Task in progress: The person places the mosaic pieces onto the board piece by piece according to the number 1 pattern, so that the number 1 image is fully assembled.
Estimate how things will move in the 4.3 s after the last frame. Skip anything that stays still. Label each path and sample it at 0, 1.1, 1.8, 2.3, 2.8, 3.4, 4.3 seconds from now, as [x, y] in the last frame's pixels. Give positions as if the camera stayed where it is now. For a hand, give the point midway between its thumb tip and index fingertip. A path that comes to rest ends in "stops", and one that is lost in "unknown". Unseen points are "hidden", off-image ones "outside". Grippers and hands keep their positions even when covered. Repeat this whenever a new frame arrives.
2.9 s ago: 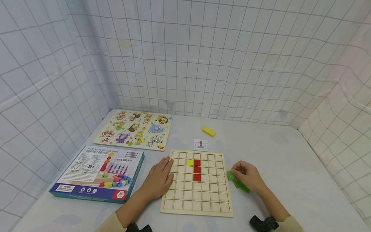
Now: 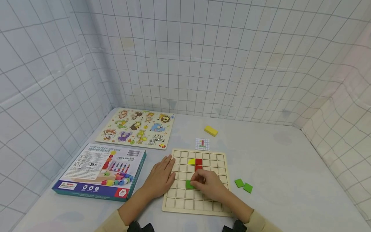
right hand: [184, 182] [193, 181] [208, 179] [220, 175] [232, 172] [233, 180] [233, 180]

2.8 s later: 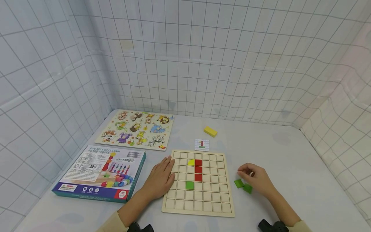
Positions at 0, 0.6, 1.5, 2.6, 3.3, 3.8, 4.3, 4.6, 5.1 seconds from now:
green square mosaic tile: [239, 184] [239, 183] [240, 181] [229, 177] [215, 179] [208, 181] [203, 182] [200, 184] [198, 185]
right hand: [231, 172] [232, 181] [233, 180] [223, 174] [208, 175] [201, 177] [196, 179] [194, 180] [191, 183]

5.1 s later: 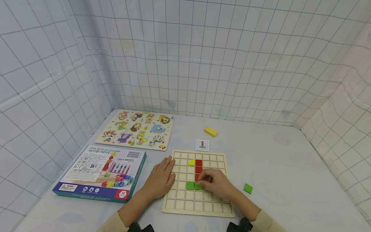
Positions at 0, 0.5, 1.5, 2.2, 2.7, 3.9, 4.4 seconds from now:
right hand: [191, 183] [192, 184] [202, 183] [217, 179] [228, 177] [239, 186] [235, 184]

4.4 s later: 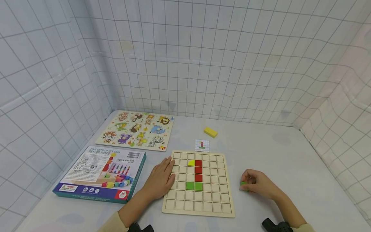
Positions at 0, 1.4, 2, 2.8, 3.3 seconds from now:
green square mosaic tile: [244, 185] [226, 183] [217, 182] [209, 184] [207, 186]
right hand: [235, 184] [219, 182] [210, 182] [201, 184] [198, 186]

